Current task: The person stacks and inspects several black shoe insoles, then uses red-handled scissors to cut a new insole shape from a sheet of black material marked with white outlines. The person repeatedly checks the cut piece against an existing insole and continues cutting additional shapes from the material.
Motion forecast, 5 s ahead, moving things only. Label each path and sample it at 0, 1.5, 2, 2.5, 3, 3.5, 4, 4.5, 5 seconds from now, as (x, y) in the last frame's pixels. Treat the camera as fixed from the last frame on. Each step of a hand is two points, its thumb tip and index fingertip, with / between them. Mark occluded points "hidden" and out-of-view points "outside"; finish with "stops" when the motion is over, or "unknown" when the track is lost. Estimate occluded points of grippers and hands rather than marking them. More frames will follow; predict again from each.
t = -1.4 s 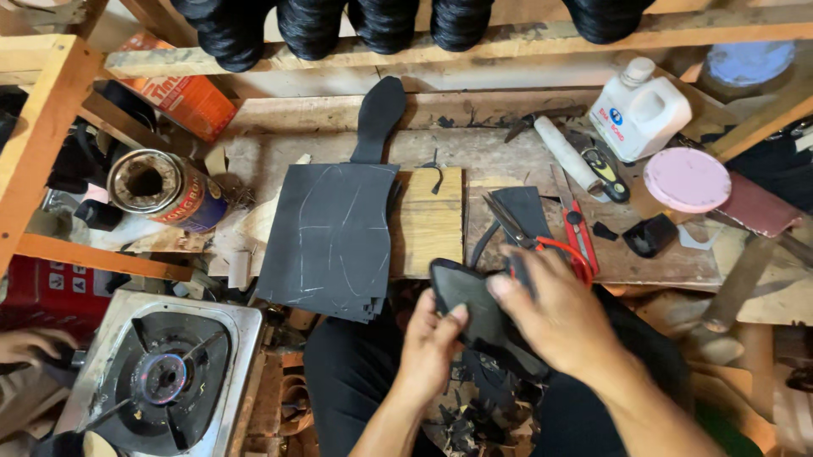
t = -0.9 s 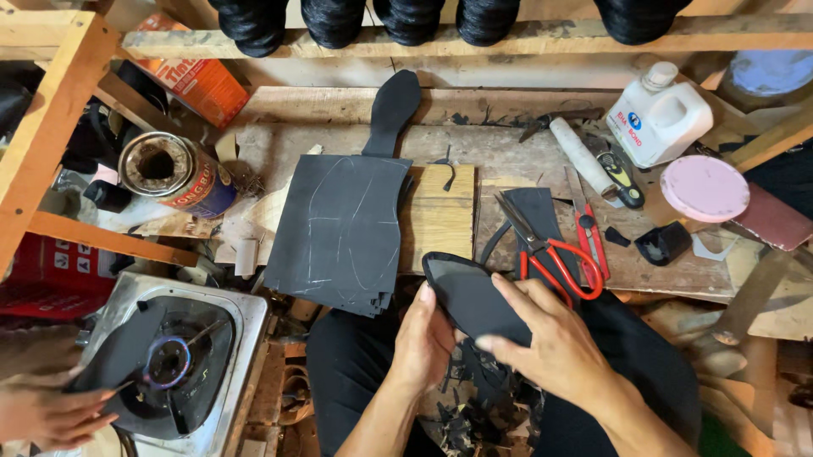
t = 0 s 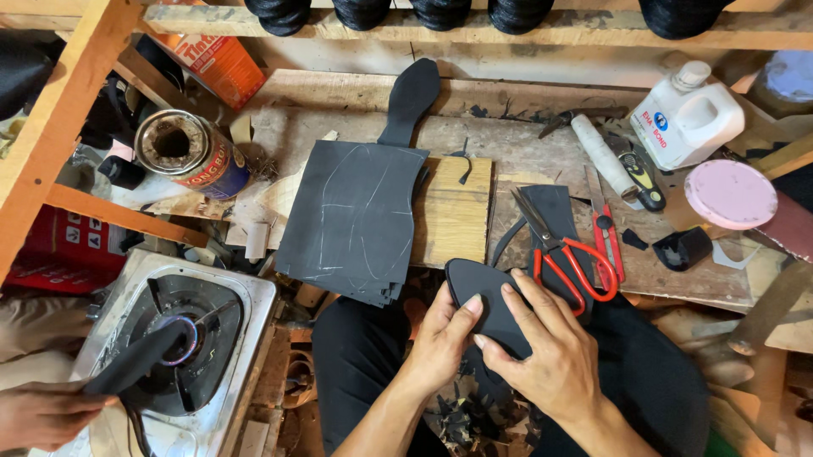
black sole cutout: (495, 305) (485, 296) (495, 309) (495, 307) (484, 303) (473, 282) (467, 275) (460, 264) (462, 254)
left hand: (475, 300)/(486, 283) (445, 263)/(464, 251) (467, 296)/(477, 268) (462, 282)/(476, 262) (449, 275)/(466, 256) (476, 293)/(471, 269) (494, 311)/(489, 298) (488, 303)/(480, 289) (494, 293)/(487, 282)
right hand: (486, 340)/(510, 286) (534, 334)/(526, 313) (545, 351)/(548, 325) (541, 353)/(543, 329) (530, 347)/(531, 324) (525, 328)/(523, 309) (530, 311)/(518, 299) (690, 267)/(714, 252) (675, 270)/(704, 237)

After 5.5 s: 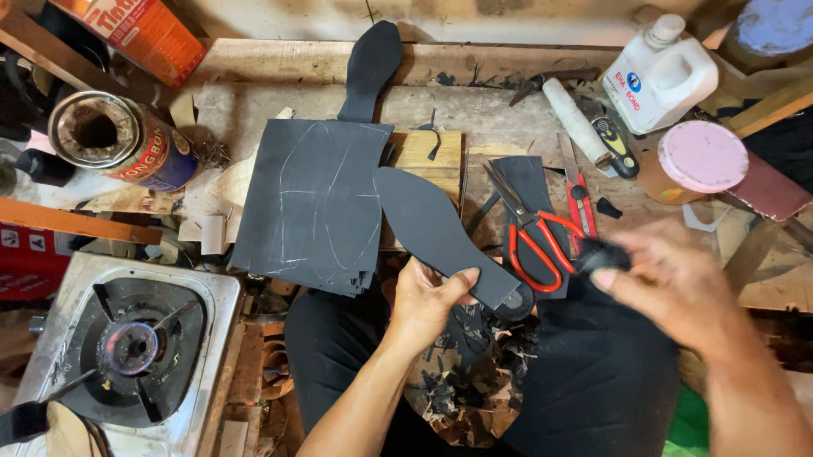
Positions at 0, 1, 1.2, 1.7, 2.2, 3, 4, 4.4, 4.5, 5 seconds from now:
black sole cutout: (437, 234) (441, 226) (443, 226) (435, 227) (430, 217) (423, 213) (425, 215) (414, 216) (404, 212) (389, 218)
black heel block: (602, 260) (525, 289) (527, 295) (547, 285) (513, 273) (496, 273) (509, 282) (494, 275) (485, 269) (475, 281)
left hand: (473, 270)/(464, 259) (479, 265)/(469, 249) (478, 266)/(467, 250) (470, 262)/(462, 251) (467, 253)/(459, 241) (461, 253)/(452, 233) (469, 262)/(460, 249) (456, 254)/(448, 240) (448, 249)/(440, 236) (438, 258)/(426, 245)
right hand: (601, 278)/(610, 239) (532, 323)/(515, 257) (541, 327)/(516, 270) (540, 313)/(540, 255) (509, 306)/(528, 239) (493, 302)/(515, 247) (491, 300)/(524, 249) (478, 312)/(526, 239) (478, 315)/(528, 239) (475, 315)/(506, 256)

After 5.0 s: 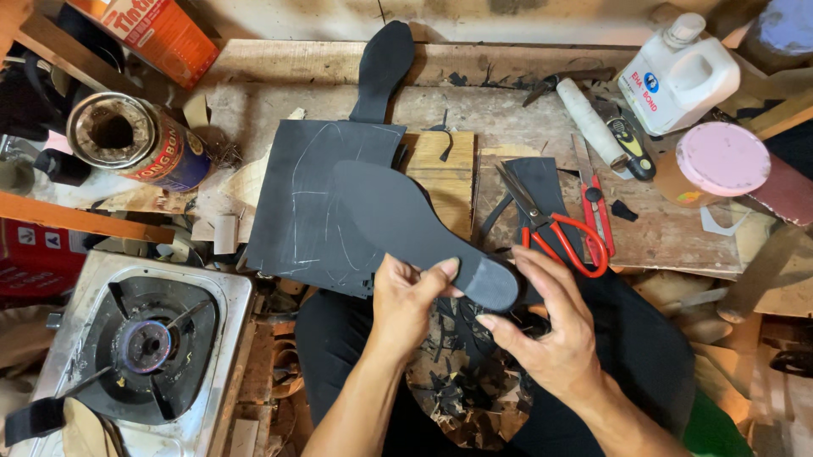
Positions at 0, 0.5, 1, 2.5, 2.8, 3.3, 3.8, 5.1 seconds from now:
black sole cutout: (401, 220) (392, 265) (387, 271) (366, 235) (369, 245) (375, 279) (378, 242) (363, 234)
unfinished black shoe: hidden (387, 220) (377, 220) hidden hidden (357, 227) hidden hidden
black heel block: (490, 284) (501, 342) (496, 343) (465, 285) (487, 305) (504, 343) (495, 299) (457, 277)
left hand: (450, 260)/(438, 247) (452, 306)/(443, 300) (452, 308)/(446, 304) (422, 267)/(406, 255) (433, 282)/(418, 269) (449, 311)/(445, 309) (444, 281)/(431, 270) (416, 263)/(401, 252)
right hand: (487, 318)/(520, 259) (491, 346)/(518, 302) (489, 346)/(513, 302) (460, 306)/(481, 257) (476, 318)/(495, 271) (483, 334)/(517, 298) (482, 313)/(502, 271) (484, 226)/(487, 197)

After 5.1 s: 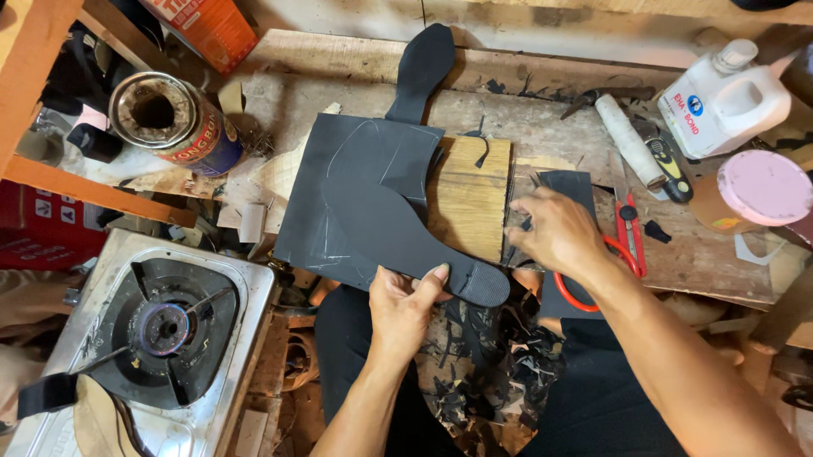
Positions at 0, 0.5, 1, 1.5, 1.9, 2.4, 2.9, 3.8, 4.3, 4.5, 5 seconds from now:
black sole cutout: (391, 234) (390, 230) (395, 228) (392, 228) (392, 229) (402, 230) (424, 232) (429, 231) (425, 233) (425, 231) (434, 234)
black heel block: (483, 284) (486, 280) (490, 278) (486, 279) (488, 279) (497, 282) (512, 293) (514, 297) (513, 295) (515, 294) (517, 304)
thin silver marking pen: hidden hidden hidden hidden hidden (558, 196) (520, 284) (504, 283) (571, 280) (576, 289) (543, 269)
left hand: (443, 267)/(427, 255) (444, 264)/(429, 252) (447, 261)/(433, 250) (444, 263)/(430, 254) (445, 263)/(430, 253) (453, 267)/(441, 257) (467, 272)/(456, 263) (473, 276)/(464, 264) (467, 276)/(456, 265) (467, 277)/(456, 267) (473, 280)/(465, 269)
right hand: (509, 236)/(513, 207) (509, 223)/(518, 206) (523, 198)/(531, 170) (506, 199)/(514, 188) (515, 191)/(522, 162) (545, 206)/(537, 185) (526, 285)/(528, 276) (506, 289)/(512, 278) (551, 266)/(551, 254) (547, 283)/(549, 262) (509, 327)/(519, 274)

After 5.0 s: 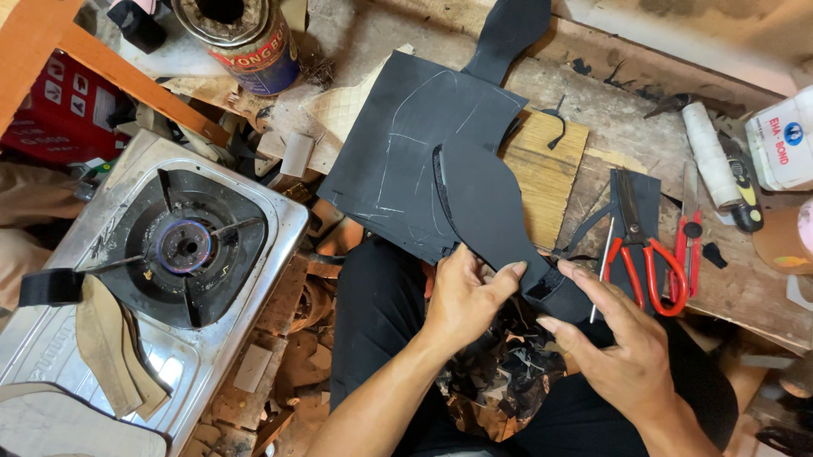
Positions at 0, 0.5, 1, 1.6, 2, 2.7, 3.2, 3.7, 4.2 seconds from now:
black sole cutout: (489, 209) (498, 207) (509, 206) (504, 210) (524, 218) (525, 220) (520, 221) (489, 220) (473, 201)
unfinished black shoe: (446, 201) (454, 194) (466, 186) (463, 189) (487, 188) (488, 189) (479, 190) (533, 318) (524, 302)
black heel block: (564, 298) (564, 301) (565, 306) (547, 302) (551, 316) (557, 324) (557, 328) (591, 308) (589, 217)
thin silver marking pen: (602, 269) (614, 277) (608, 284) (588, 282) (556, 304) (583, 321) (604, 308) (631, 275) (616, 189)
left hand: (521, 265)/(513, 253) (525, 269)/(522, 258) (558, 324)/(530, 240) (546, 316)/(513, 232) (552, 331)/(528, 245) (555, 335)/(532, 251) (554, 339)/(528, 250) (496, 267)/(511, 254) (479, 251)/(496, 239)
right hand: (548, 319)/(575, 269) (548, 323)/(585, 279) (551, 323)/(584, 287) (609, 315)/(606, 287) (569, 318)/(570, 302) (582, 327)/(587, 311) (585, 338)/(593, 307) (578, 316)/(611, 270) (573, 227)/(603, 190)

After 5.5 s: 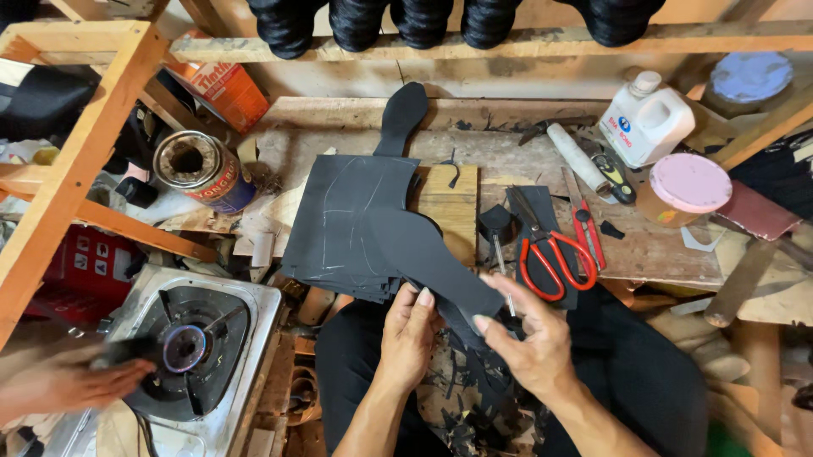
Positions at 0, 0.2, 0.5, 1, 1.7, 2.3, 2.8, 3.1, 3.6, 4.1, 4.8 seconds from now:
black sole cutout: (429, 260) (460, 237) (524, 203) (520, 207) (518, 199) (522, 201) (516, 195) (523, 187) stops
unfinished black shoe: (447, 317) (436, 276) (380, 201) (379, 207) (375, 206) (369, 209) (373, 208) (376, 207) (373, 209) stops
thin silver marking pen: (503, 272) (534, 256) (587, 226) (576, 225) (573, 224) (575, 225) (543, 229) hidden hidden hidden hidden
left hand: (426, 289)/(441, 278) (423, 282)/(437, 273) (370, 225)/(376, 209) (366, 220)/(372, 207) (362, 218)/(371, 203) (356, 219)/(366, 204) (359, 217)/(368, 203) (363, 217)/(372, 203) (360, 223)/(369, 210) (361, 223)/(371, 210) (365, 231)/(367, 218)
right hand: (479, 320)/(494, 273) (507, 298)/(524, 255) (547, 253)/(575, 217) (542, 253)/(565, 224) (536, 256)/(561, 226) (537, 253)/(563, 223) (518, 257)/(532, 227) (486, 227)/(493, 189) (473, 250)/(479, 223) (473, 257)/(483, 231) (446, 279)/(449, 262)

